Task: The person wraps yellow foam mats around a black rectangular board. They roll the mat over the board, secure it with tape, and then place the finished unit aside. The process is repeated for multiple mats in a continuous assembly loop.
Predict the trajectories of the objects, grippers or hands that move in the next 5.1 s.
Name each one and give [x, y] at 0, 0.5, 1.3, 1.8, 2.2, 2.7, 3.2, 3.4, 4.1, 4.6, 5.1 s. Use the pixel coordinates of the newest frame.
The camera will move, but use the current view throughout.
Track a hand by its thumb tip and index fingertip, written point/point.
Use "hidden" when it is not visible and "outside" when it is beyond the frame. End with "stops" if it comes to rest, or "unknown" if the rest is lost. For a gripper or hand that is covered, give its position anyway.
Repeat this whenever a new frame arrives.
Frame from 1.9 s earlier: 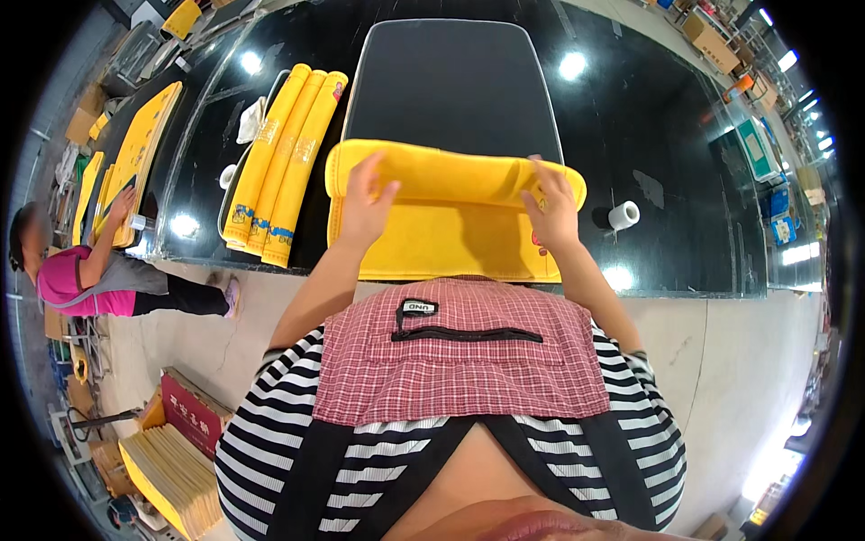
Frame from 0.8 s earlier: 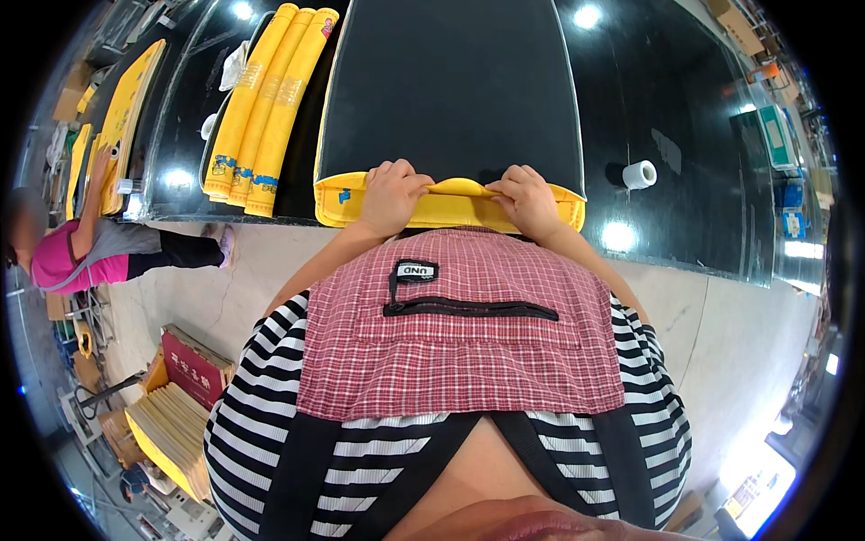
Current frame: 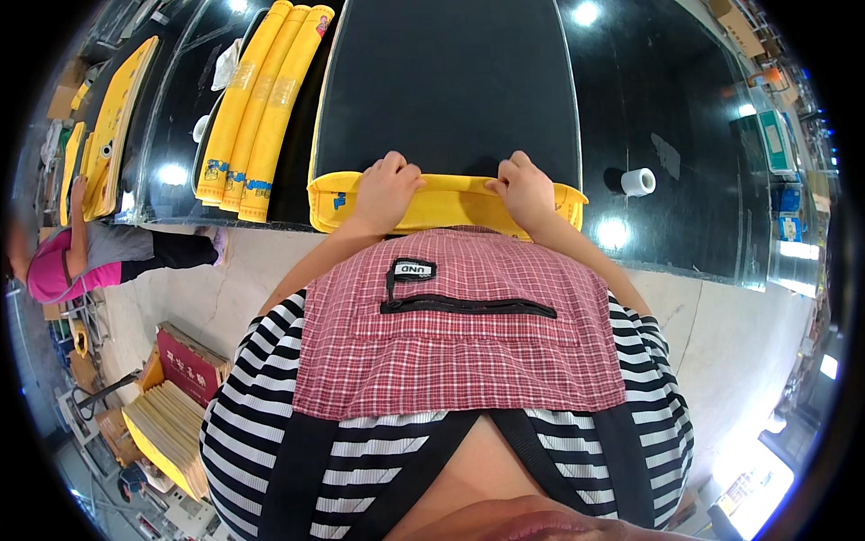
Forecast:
yellow mat with black backing: [447, 103] [448, 102] [451, 97] [451, 95] [453, 93] [453, 85] [454, 86] [452, 58] [454, 43] [463, 39] [444, 104]
left hand: [418, 182]/[414, 177] [382, 184]/[393, 172] [388, 181]/[377, 178] [367, 177]/[368, 174] [367, 183]/[358, 174] [361, 160]/[358, 157] [403, 185]/[384, 141] [411, 106]/[395, 70] [408, 99]/[401, 78] [410, 96]/[413, 75] [419, 202]/[429, 169]
right hand: [493, 183]/[502, 180] [525, 200]/[509, 181] [531, 185]/[533, 186] [548, 190]/[536, 182] [551, 191]/[553, 187] [555, 177]/[550, 164] [519, 200]/[536, 159] [522, 109]/[536, 82] [498, 118]/[521, 82] [511, 108]/[510, 86] [517, 213]/[514, 170]

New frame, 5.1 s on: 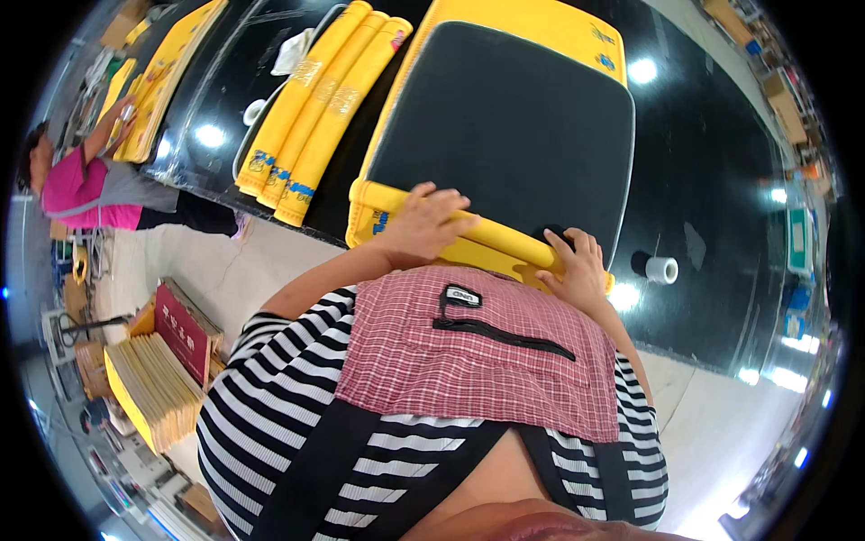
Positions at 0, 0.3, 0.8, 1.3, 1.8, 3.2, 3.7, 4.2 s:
yellow mat with black backing: [500, 151] [502, 126] [524, 101] [528, 127] [496, 205] [511, 150] [524, 154] [503, 230]
left hand: [455, 242]/[472, 213] [507, 188]/[509, 144] [509, 136]/[520, 103] [493, 158]/[505, 129] [384, 198]/[369, 181] [521, 182]/[532, 135] [510, 174]/[518, 137] [487, 257]/[501, 216]
right hand: [543, 272]/[551, 231] [576, 205]/[579, 181] [541, 147]/[558, 105] [551, 177]/[559, 150] [597, 278]/[609, 262] [552, 195]/[564, 163] [551, 183]/[560, 152] [579, 247]/[589, 218]

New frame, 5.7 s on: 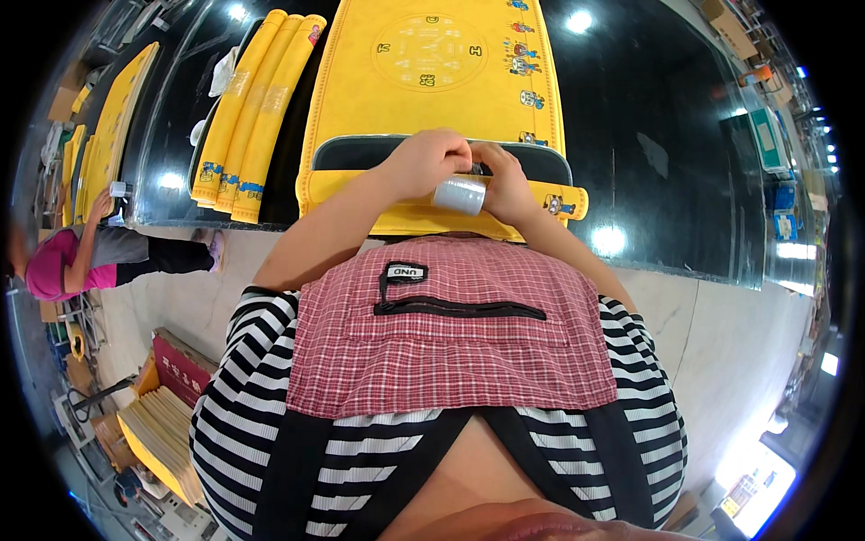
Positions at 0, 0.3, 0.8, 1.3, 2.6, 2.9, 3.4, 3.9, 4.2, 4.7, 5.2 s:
yellow mat with black backing: [439, 184] [438, 186] [433, 159] [427, 152] [438, 59] [434, 91] [436, 25] [435, 11] [426, 17] [245, 20] [218, 71]
roll of clear wrapping tape: [459, 195] [454, 228] [447, 210] [456, 185] [451, 122] [455, 181] [456, 38] [443, 59] [460, 148] [622, 190] [614, 173]
left hand: [464, 167]/[462, 164] [435, 157]/[432, 148] [418, 203]/[427, 173] [420, 190]/[433, 157] [429, 118]/[429, 86] [434, 153]/[424, 131] [435, 126]/[435, 82] [428, 71]/[428, 43] [440, 72]/[425, 45] [298, 78]/[266, 66] [270, 133]/[271, 117]
right hand: [459, 189]/[462, 153] [454, 209]/[462, 143] [457, 200]/[453, 139] [458, 177]/[454, 121] [451, 134]/[439, 105] [455, 196]/[447, 155] [458, 49]/[453, 39] [449, 74]/[439, 52] [470, 178]/[448, 156] [630, 195]/[624, 194] [624, 184]/[618, 185]

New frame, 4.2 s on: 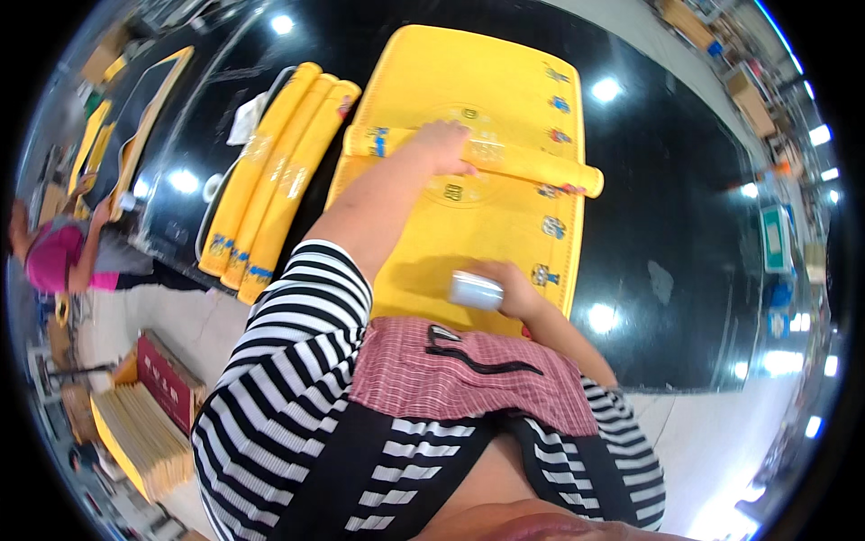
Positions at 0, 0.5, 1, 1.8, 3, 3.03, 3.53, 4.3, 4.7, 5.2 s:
yellow mat with black backing: [473, 153] [312, 137] [276, 155] [274, 172] stops
yellow mat with black backing: [459, 187] [459, 187] [459, 187] [462, 212] [463, 221] [468, 225] [541, 144] [457, 185] [466, 196] [442, 215]
roll of clear wrapping tape: [476, 291] [621, 315] [616, 297] [615, 314] stops
left hand: [471, 173]/[462, 139] [327, 159]/[296, 135] [291, 202]/[293, 184] [329, 268]/[324, 253] [250, 186]/[277, 165] [231, 182]/[260, 156] unknown
right hand: [478, 295]/[462, 272] [627, 317]/[621, 314] [624, 307]/[618, 305] [542, 320]/[561, 315] [642, 280]/[638, 256] [659, 285]/[657, 258] unknown

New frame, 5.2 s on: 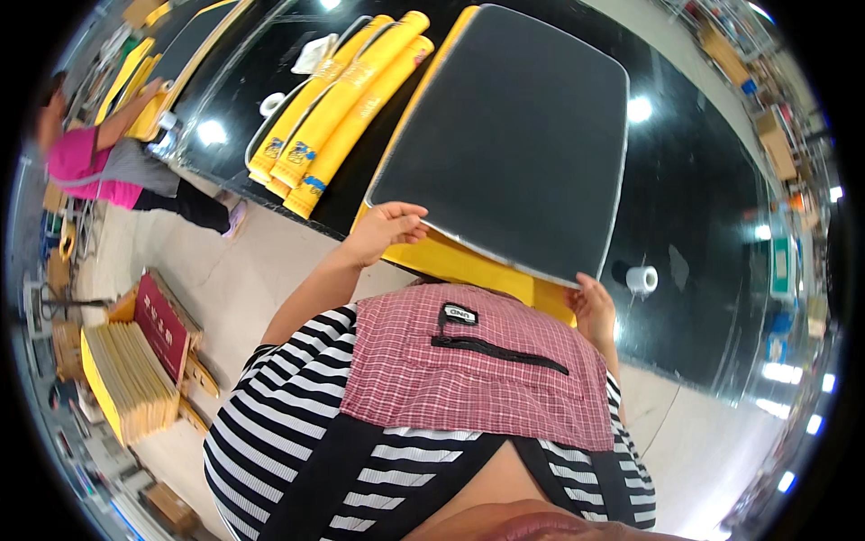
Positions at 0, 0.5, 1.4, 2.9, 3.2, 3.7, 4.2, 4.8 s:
yellow mat with black backing: [511, 142] [508, 155] [515, 150] [507, 179] stops
left hand: [417, 218]/[424, 214] [411, 253]/[413, 249] [473, 219]/[481, 200] [463, 243]/[468, 239] [464, 236]/[458, 234] [436, 233]/[453, 229] [436, 223]/[421, 219] [411, 220]/[418, 215]
right hand: [588, 283]/[577, 276] [569, 309]/[560, 304] [528, 237]/[531, 217] [513, 259]/[514, 260] [515, 257]/[522, 257] [540, 278]/[526, 258] [545, 272]/[550, 271] [559, 281]/[552, 271]

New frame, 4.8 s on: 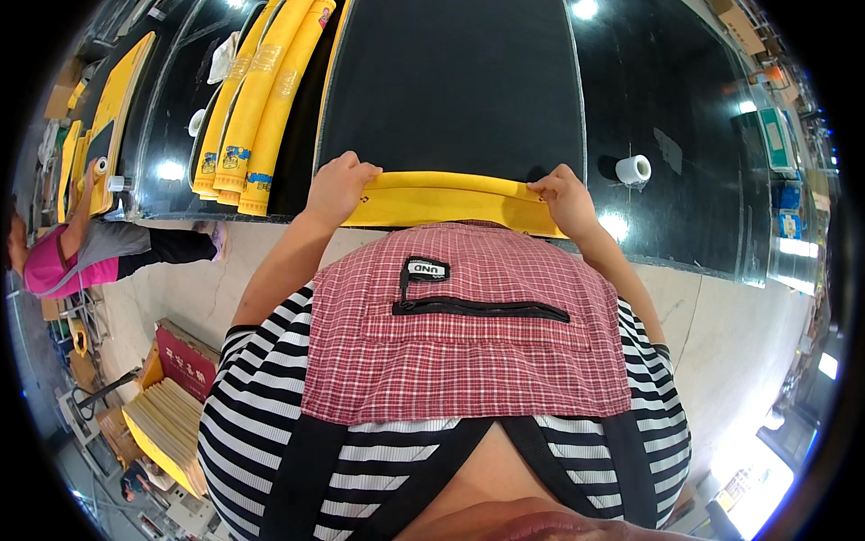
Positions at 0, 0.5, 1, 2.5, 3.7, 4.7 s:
yellow mat with black backing: [453, 97] [451, 98] [451, 90] [450, 35] [440, 86] [450, 44]
left hand: [369, 178]/[374, 171] [366, 189]/[363, 177] [367, 160]/[363, 152] [441, 93]/[432, 76] [426, 175]/[421, 152] [449, 101]/[438, 70]
right hand: [545, 194]/[533, 185] [550, 200]/[551, 194] [548, 179]/[549, 173] [534, 98]/[546, 78] [523, 181]/[527, 168] [504, 94]/[511, 68]

